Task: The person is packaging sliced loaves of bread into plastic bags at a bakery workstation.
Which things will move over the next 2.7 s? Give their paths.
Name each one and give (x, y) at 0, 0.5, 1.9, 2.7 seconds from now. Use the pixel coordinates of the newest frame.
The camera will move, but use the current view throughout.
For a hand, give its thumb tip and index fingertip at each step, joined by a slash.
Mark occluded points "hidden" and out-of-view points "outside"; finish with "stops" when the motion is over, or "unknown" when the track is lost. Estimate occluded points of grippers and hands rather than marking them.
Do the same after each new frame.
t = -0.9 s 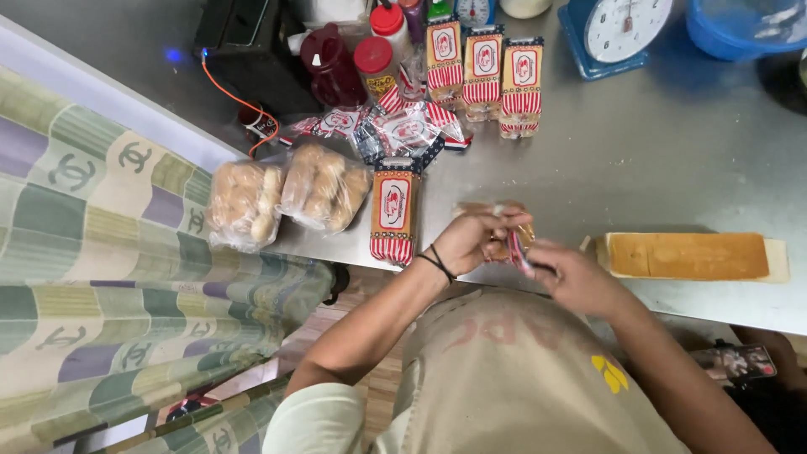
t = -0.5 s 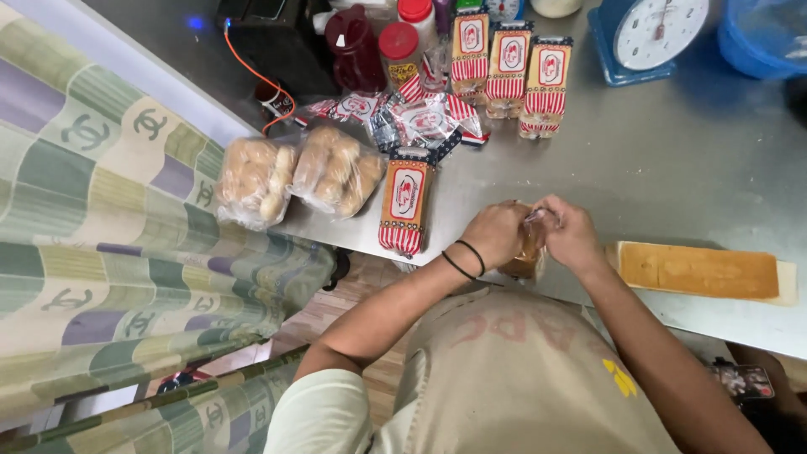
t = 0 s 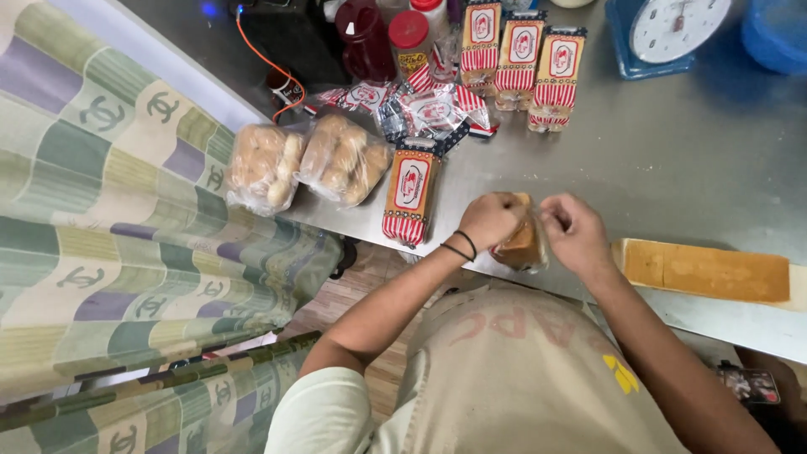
bread in a red-striped plastic bag: (522, 238) (538, 235) (547, 231) (544, 231)
left hand: (525, 212)/(525, 214) (522, 227)/(525, 218) (543, 223)/(545, 222) (547, 258)/(549, 214)
right hand: (543, 218)/(541, 205) (556, 226)/(559, 222) (555, 220)/(547, 211) (589, 219)/(577, 219)

